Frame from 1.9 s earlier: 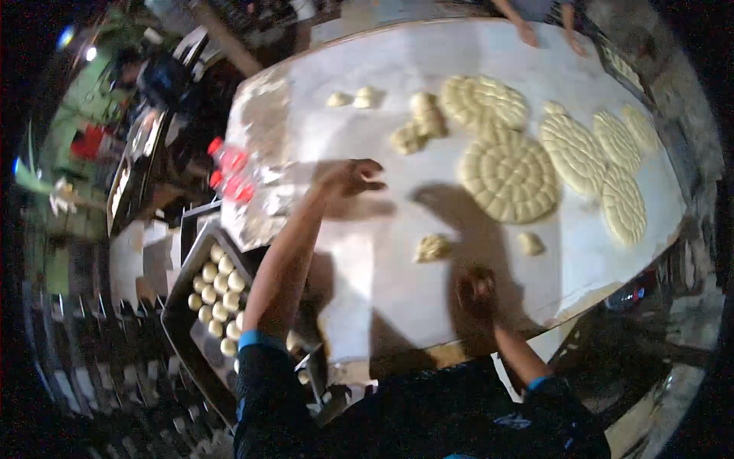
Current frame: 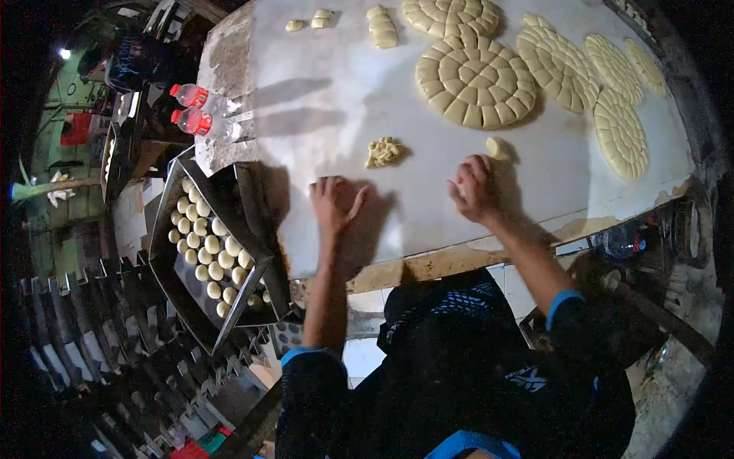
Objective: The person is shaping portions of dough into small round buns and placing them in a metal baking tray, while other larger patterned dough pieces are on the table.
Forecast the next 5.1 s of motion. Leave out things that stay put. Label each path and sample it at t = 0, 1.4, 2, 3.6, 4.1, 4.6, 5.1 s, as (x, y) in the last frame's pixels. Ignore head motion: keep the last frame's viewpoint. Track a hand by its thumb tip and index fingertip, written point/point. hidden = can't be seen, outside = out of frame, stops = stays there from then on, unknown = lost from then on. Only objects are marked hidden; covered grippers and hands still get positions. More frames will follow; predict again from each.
small dough bun: (337, 197) (375, 241) (393, 242) (360, 259) (223, 316) (215, 323) (215, 323)
small dough bun: (468, 187) (447, 211) (426, 216) (484, 191) (218, 317) stops
left hand: (361, 193)/(349, 186) (388, 237)/(386, 224) (404, 237)/(407, 238) (357, 269)/(364, 246) (221, 319)/(219, 310) (408, 237)/(407, 202) (397, 37)/(369, 40)
right hand: (455, 194)/(465, 186) (445, 193)/(442, 195) (412, 204)/(427, 203) (479, 176)/(477, 182) (228, 319)/(222, 312) (445, 191)/(453, 196) (493, 204)/(497, 205)

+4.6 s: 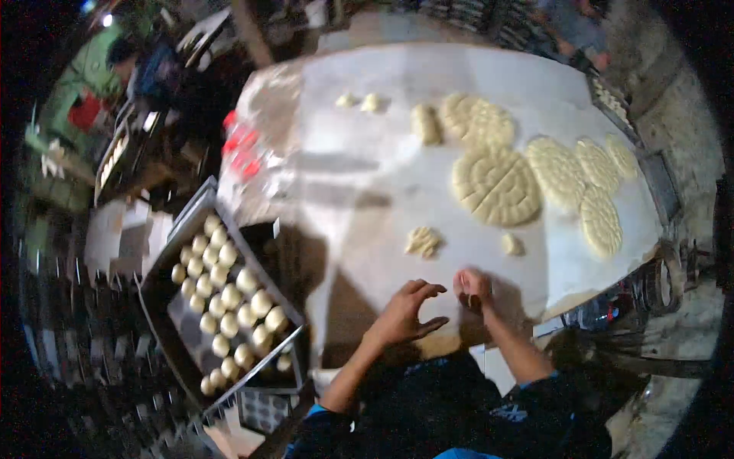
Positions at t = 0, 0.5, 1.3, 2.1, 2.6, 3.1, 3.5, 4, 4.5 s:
small dough bun: (431, 137) (407, 129) (415, 329) (395, 280) (396, 279) (392, 273) (285, 357) (194, 367) hidden
small dough bun: (429, 127) (413, 122) (421, 311) (476, 278) (470, 271) (468, 258) (467, 273) (202, 360) hidden
left hand: (442, 318)/(442, 288) (416, 131)/(392, 130) (421, 326)/(420, 287) (396, 281)/(386, 265) (403, 279)/(397, 270) (406, 265)/(402, 256) (298, 363)/(296, 343) (202, 368)/(177, 348) (423, 198)/(410, 182)
right hand: (456, 279)/(462, 282) (497, 288)/(501, 289) (414, 307)/(421, 301) (463, 279)/(469, 272) (456, 275)/(461, 271) (459, 252)/(460, 249) (465, 257)/(462, 263) (220, 360)/(208, 352) (496, 296)/(502, 295)

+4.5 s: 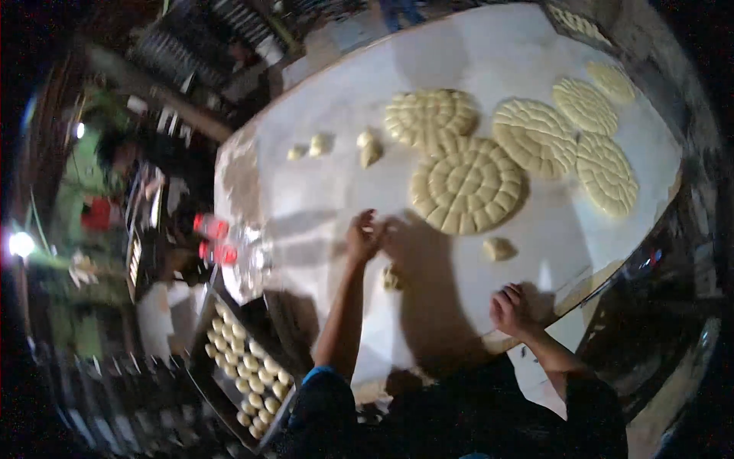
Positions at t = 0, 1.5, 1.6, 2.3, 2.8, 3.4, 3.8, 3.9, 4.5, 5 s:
small dough bun: (369, 154) (381, 374) (379, 372) (342, 316) (392, 316) (435, 304) (407, 329) (402, 319) (445, 297) (441, 322)
small dough bun: (366, 140) (502, 295) (498, 296) (447, 265) (406, 269) (449, 272) (520, 251) (523, 256) (536, 331) (493, 314)
clump of dough scraps: (392, 278) (392, 278) (392, 278) (392, 278) (389, 291) (440, 286) (418, 309) (414, 295) (461, 288) (373, 245)
left hand: (387, 225)/(372, 212) (378, 353)/(375, 352) (380, 351)/(377, 349) (355, 307)/(346, 305) (386, 296)/(377, 285) (446, 290)/(447, 279) (425, 315)/(420, 300) (418, 298)/(414, 285) (451, 289)/(450, 278) (454, 313)/(444, 301)
right hand: (491, 305)/(497, 302) (483, 314)/(485, 308) (486, 316)/(486, 307) (434, 282)/(435, 274) (395, 281)/(392, 276) (449, 282)/(452, 279) (509, 260)/(519, 264) (510, 270)/(522, 274) (513, 333)/(524, 336) (476, 328)/(482, 322)

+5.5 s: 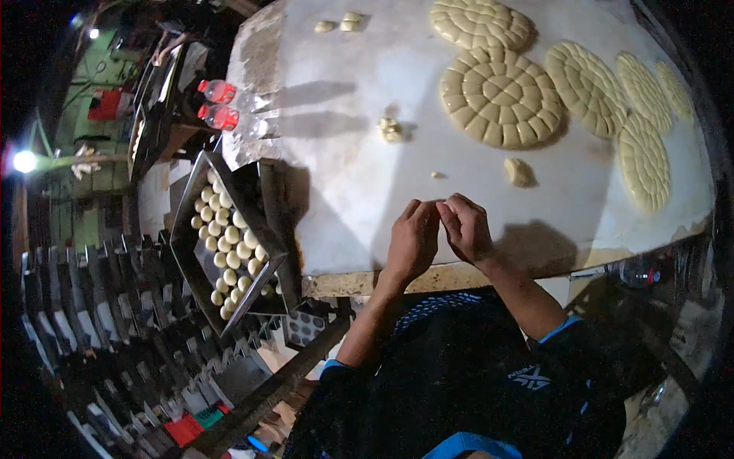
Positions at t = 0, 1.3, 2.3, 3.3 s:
small dough bun: (421, 224) (397, 212) (213, 281) hidden
small dough bun: (458, 223) (466, 219) (242, 236) hidden
left hand: (434, 219)/(438, 211) (405, 206)/(403, 199) (213, 280)/(206, 269) (366, 35)/(346, 32)
right hand: (441, 209)/(450, 214) (461, 216)/(463, 212) (229, 253)/(220, 239) (489, 238)/(494, 232)

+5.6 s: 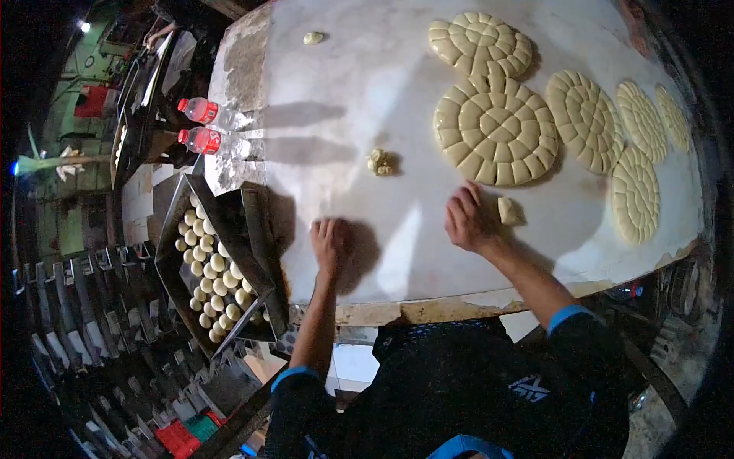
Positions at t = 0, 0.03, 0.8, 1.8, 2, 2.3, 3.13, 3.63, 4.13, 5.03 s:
small dough bun: (331, 238) (332, 229) (353, 283) hidden hidden hidden (185, 290) stops
small dough bun: (462, 218) (448, 211) (474, 234) hidden hidden hidden (190, 281) stops
small dough bun: (313, 38) (313, 38) (313, 38) (313, 38) (313, 38) (313, 38) (372, 246) (337, 264) (345, 250) (418, 241)
small dough bun: (508, 211) (508, 211) (508, 211) (508, 211) (504, 216) (498, 222) (498, 219) (484, 274) (480, 244) (470, 218)
clump of dough scraps: (380, 162) (380, 162) (380, 162) (380, 162) (380, 162) (380, 162) (380, 162) (380, 162) (380, 162) (439, 222)
left hand: (351, 242)/(350, 235) (343, 225)/(341, 216) (367, 281)/(371, 268) (184, 270)/(170, 245) (259, 174)/(263, 139) (293, 65)/(275, 63) (370, 228)/(380, 232) (360, 258)/(349, 249) (371, 256)/(366, 251) (438, 221)/(439, 218)
right hand: (447, 219)/(450, 212) (438, 209)/(441, 202) (460, 233)/(463, 231) (319, 181)/(320, 176) (480, 195)/(488, 194) (489, 237)/(500, 223) (495, 210)/(502, 202) (478, 266)/(481, 264) (474, 237)/(476, 231) (450, 206)/(454, 210)

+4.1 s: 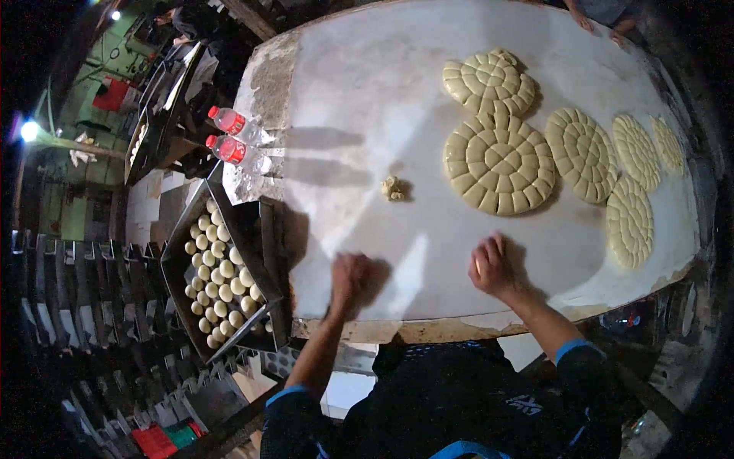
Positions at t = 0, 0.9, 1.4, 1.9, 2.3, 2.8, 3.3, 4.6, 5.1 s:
small dough bun: (352, 271) (428, 260) (451, 281) (363, 309) (364, 358) (352, 283) (347, 266) (184, 289) (148, 297)
small dough bun: (482, 266) (478, 241) (511, 257) (409, 323) (412, 343) (507, 291) (505, 257) (158, 293) (154, 291)
clump of dough scraps: (393, 187) (444, 242) (466, 274) (425, 218) stops
left hand: (377, 278)/(372, 274) (443, 241)/(444, 239) (469, 269)/(470, 275) (381, 302)/(385, 296) (384, 347)/(384, 344) (373, 277)/(366, 265) (373, 265)/(372, 257) (191, 285)/(187, 277) (237, 317)/(223, 305)
right hand: (477, 260)/(478, 254) (455, 227)/(459, 232) (496, 246)/(499, 242) (395, 311)/(402, 299) (411, 317)/(416, 314) (491, 281)/(499, 278) (493, 254)/(498, 250) (188, 274)/(176, 261) (279, 226)/(282, 226)

